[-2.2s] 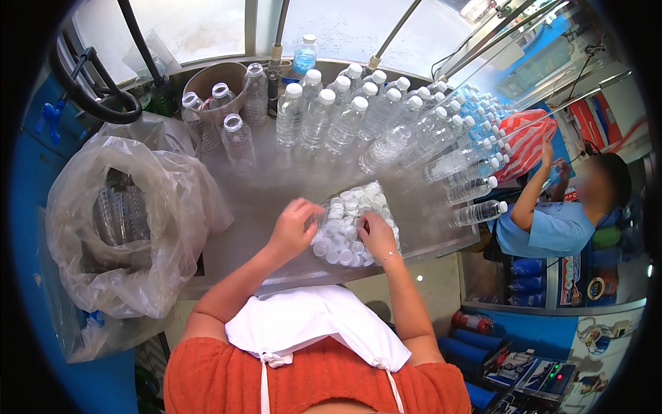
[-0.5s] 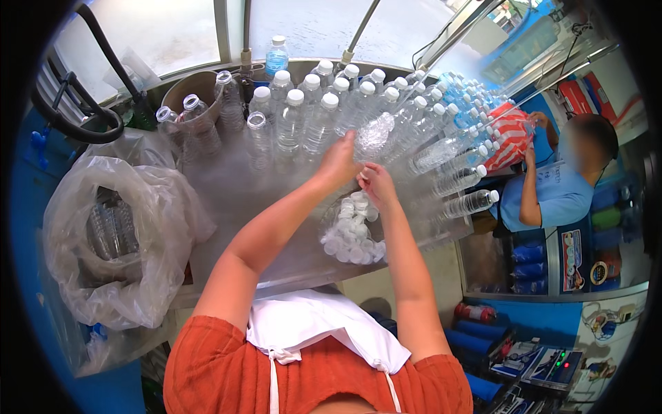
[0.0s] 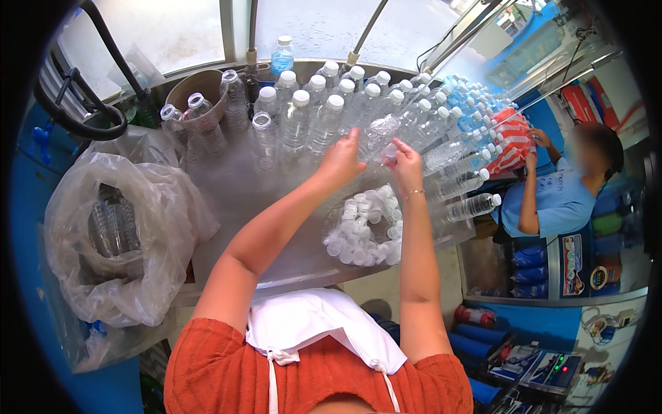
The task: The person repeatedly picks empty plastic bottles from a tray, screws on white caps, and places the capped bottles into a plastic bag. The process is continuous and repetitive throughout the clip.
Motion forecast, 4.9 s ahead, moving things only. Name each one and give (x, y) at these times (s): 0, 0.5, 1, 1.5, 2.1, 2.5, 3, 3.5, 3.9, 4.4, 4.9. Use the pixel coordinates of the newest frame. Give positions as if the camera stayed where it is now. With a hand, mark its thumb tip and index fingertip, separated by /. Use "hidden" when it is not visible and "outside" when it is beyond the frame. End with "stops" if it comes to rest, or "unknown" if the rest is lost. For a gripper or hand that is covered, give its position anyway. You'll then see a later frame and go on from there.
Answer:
clear plastic bottle: (376, 139) (381, 138) (339, 156) (311, 146) stops
clear plastic bottle: hidden hidden (383, 139) (366, 147) (361, 159) (397, 169) (373, 141) stops
clear plastic bottle: (445, 155) (445, 155) (445, 155) (445, 155) (445, 155) (445, 155) (440, 158) (440, 158) (414, 177) (391, 178) (390, 177)
white bottle cap: (391, 157) (423, 120) (347, 137) (316, 127) stops
white bottle cap: hidden hidden hidden hidden hidden hidden hidden hidden hidden (376, 214) (429, 156)
left hand: (363, 165)/(356, 129) (367, 165)/(359, 129) (336, 176)/(319, 145) (313, 174)/(290, 146) (319, 198)/(318, 188) (332, 162)/(336, 166) (363, 165)/(353, 135) (353, 176)/(345, 149) (398, 195)/(394, 162) (385, 195)/(380, 165) (379, 199)/(371, 161)
right hand: (393, 149)/(391, 137) (422, 122)/(425, 110) (381, 129)/(400, 112) (369, 146)/(390, 123) (387, 137)/(390, 131) (391, 153)/(374, 156) (446, 145)/(478, 145) (439, 149)/(458, 151) (407, 181)/(423, 163) (375, 236)/(376, 229) (432, 153)/(429, 150)

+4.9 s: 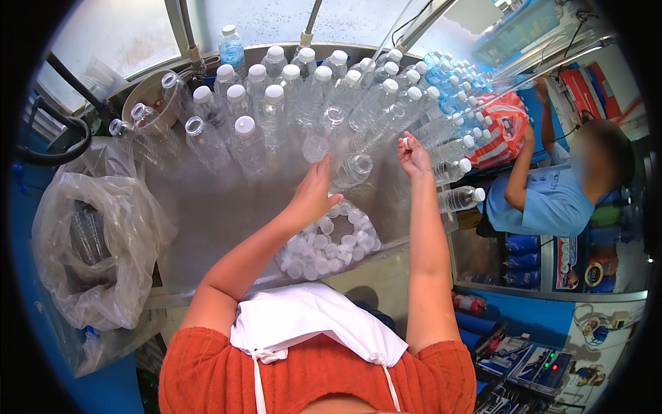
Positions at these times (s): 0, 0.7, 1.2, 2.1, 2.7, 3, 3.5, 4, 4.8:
clear plastic bottle: (351, 171) (347, 167) (353, 172) (271, 178) (271, 186) (273, 184) (292, 200) (214, 274) (201, 239)
clear plastic bottle: (383, 127) (383, 127) (415, 147) (414, 137) (402, 164) (413, 146) stops
white bottle cap: (405, 142) (388, 150) (365, 162) (271, 166) (270, 177) (274, 174) (312, 177) (257, 220) hidden
left hand: (340, 194)/(330, 152) (349, 190)/(341, 150) (356, 194)/(350, 146) (291, 188)/(275, 152) (292, 198)/(255, 156) (290, 199)/(259, 163) (300, 224)/(289, 185) (230, 274)/(280, 264) (231, 252)/(225, 211)
right hand: (409, 138)/(405, 134) (353, 168)/(353, 147) (412, 140)/(435, 133) (420, 129)/(440, 123) (429, 141)/(417, 141) (411, 137)/(435, 131) (327, 188)/(321, 161) (291, 203)/(291, 193) (242, 175)/(253, 183)

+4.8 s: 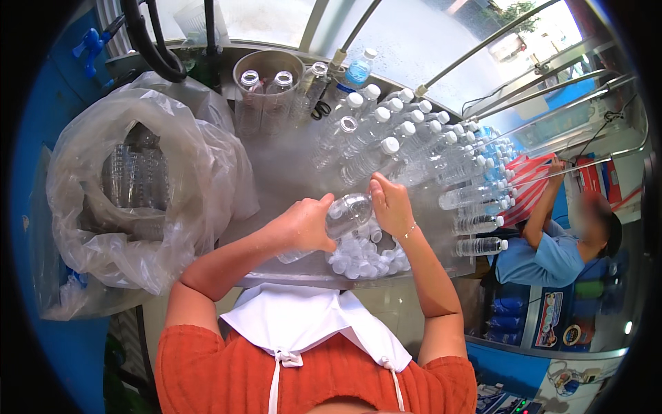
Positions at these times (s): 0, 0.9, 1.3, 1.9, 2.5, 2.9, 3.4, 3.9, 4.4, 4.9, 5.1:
clear plastic bottle: (369, 161) (368, 162) (356, 224) (343, 210) (304, 155) (300, 135) stops
clear plastic bottle: (333, 221) (312, 118) (316, 110) stops
clear plastic bottle: (334, 143) (334, 143) (334, 143) (334, 143) (336, 137) (366, 156) hidden hidden hidden hidden hidden
clear plastic bottle: hidden hidden hidden hidden hidden hidden hidden hidden (171, 166) (163, 146) (147, 164)
white bottle cap: (390, 145) (396, 160) (399, 168) (349, 149) (315, 138) (307, 115) stops
left hand: (329, 243)/(328, 205) (316, 145)/(294, 114) (351, 241)/(376, 233) (326, 240)/(324, 204) (318, 174)/(291, 143) (312, 153)/(284, 125) (261, 101)/(241, 67) (134, 164)/(136, 160) (180, 181)/(161, 171) (180, 170)/(152, 153) (163, 179)/(129, 167)
right hand: (374, 180)/(374, 190) (373, 156)/(380, 142) (422, 176)/(403, 158) (374, 175)/(376, 182) (323, 140)/(343, 130) (352, 174)/(382, 143) (443, 167)/(470, 158) (381, 240)/(380, 238) (379, 248)/(381, 240) (375, 241)/(380, 236) (380, 238)/(385, 234)

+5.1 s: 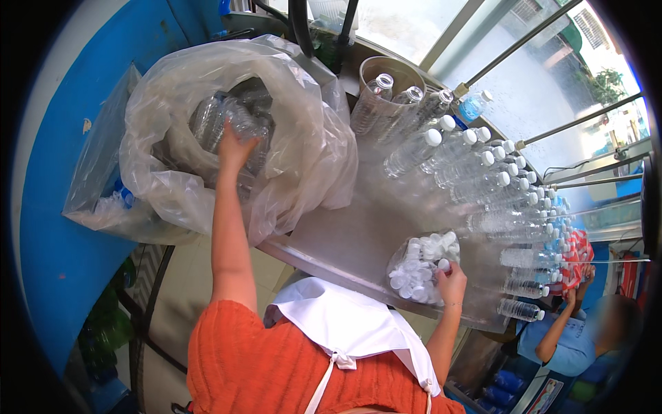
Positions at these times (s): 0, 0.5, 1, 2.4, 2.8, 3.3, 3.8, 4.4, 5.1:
clear plastic bottle: (493, 223) (493, 223) (493, 223) (493, 213) (489, 213) (501, 221) (490, 217) (459, 184) (461, 188)
clear plastic bottle: hidden hidden hidden hidden hidden hidden hidden (491, 222) (478, 227)
clear plastic bottle: (241, 122) (389, 219) stops
clear plastic bottle: hidden hidden hidden (372, 244) (372, 244) (372, 244) (372, 244) (372, 244) (376, 231)
white bottle cap: (444, 265) (447, 267) hidden hidden hidden (527, 230) (506, 206) (473, 174) (485, 180)
left hand: (257, 142)/(225, 118) (324, 220)/(332, 183) (257, 153)/(243, 147) (459, 241)/(473, 210) (469, 227)/(473, 193) (481, 227)/(490, 199) (472, 227)/(481, 198) (446, 200)/(441, 167) (366, 249)/(378, 207)
right hand: (441, 271)/(446, 268) (441, 268)/(449, 271) (466, 267)/(467, 260) (471, 220)/(487, 213) (482, 215)/(481, 207) (523, 230)/(526, 217) (505, 214)/(511, 202) (490, 218)/(509, 207) (509, 220)/(503, 210)

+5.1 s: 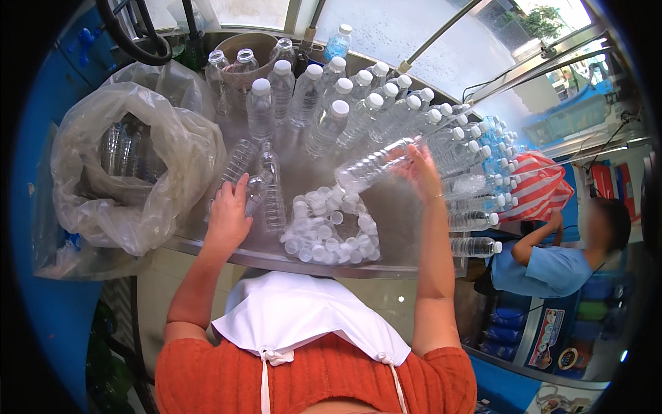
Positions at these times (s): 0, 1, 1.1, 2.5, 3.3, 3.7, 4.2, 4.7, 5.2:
clear plastic bottle: (460, 186) (460, 186) (460, 186) (460, 186) (460, 186) (463, 185) (465, 183) (468, 181) (484, 185)
clear plastic bottle: (376, 166) (394, 154) stops
clear plastic bottle: (246, 199) (425, 226) (434, 228) (448, 193) (435, 233) (454, 190) (463, 189) stops
clear plastic bottle: hidden hidden hidden (421, 163) (421, 163) (423, 160) (426, 157) (438, 145) (438, 145)
left hand: (249, 220)/(245, 175) (415, 209)/(419, 179) (424, 204)/(429, 174) (341, 215)/(340, 213) (440, 183)/(444, 184) (450, 158)/(459, 150) (426, 178)/(417, 141) (448, 203)/(448, 172) (458, 203)/(458, 169)
right hand: (413, 149)/(407, 141) (428, 207)/(450, 193) (436, 212)/(459, 199) (460, 179)/(473, 175) (459, 207)/(470, 199) (453, 181)/(474, 179) (444, 153)/(448, 139) (456, 193)/(471, 189) (499, 204)/(502, 196)

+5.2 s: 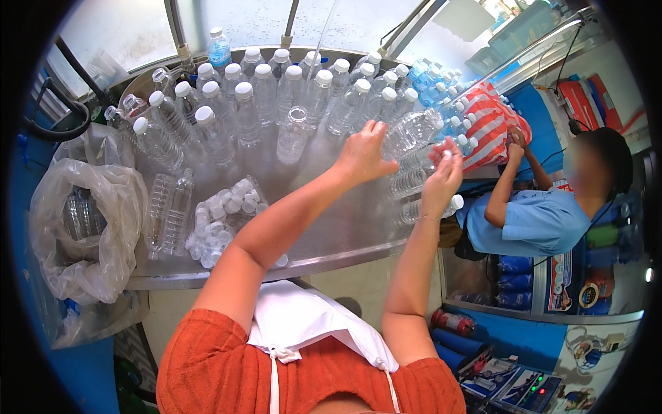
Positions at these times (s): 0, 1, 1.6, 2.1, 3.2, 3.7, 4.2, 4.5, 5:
clear plastic bottle: (214, 136) (214, 136) (214, 136) (212, 141) (206, 196) (194, 240) (208, 203) (208, 194) (176, 136)
clear plastic bottle: (412, 135) (302, 250) (257, 208) (135, 150) stops
clear plastic bottle: (159, 211) (159, 211) (159, 211) (159, 211) (159, 211) (159, 211) (159, 211) (159, 211) (161, 194)
white bottle cap: (204, 114) (204, 114) (204, 114) (211, 114) hidden (199, 170) (185, 133) (179, 116) (173, 94)
white bottle cap: (447, 154) (367, 203) (183, 144) (136, 130) (118, 130) stops
left hand: (391, 164)/(381, 126) (293, 262)/(331, 256) (256, 236)/(240, 203) (156, 160)/(129, 149) (201, 246)/(204, 199) (187, 268)/(218, 233) (209, 244)/(197, 207) (214, 231)/(200, 193) (182, 202)/(161, 179)
right hand: (443, 151)/(446, 140) (373, 188)/(360, 169) (273, 171)/(283, 169) (210, 123)/(203, 101) (176, 153)/(203, 147) (176, 163)/(199, 161) (203, 145)/(216, 157) (198, 148)/(215, 153) (170, 119)/(184, 109)

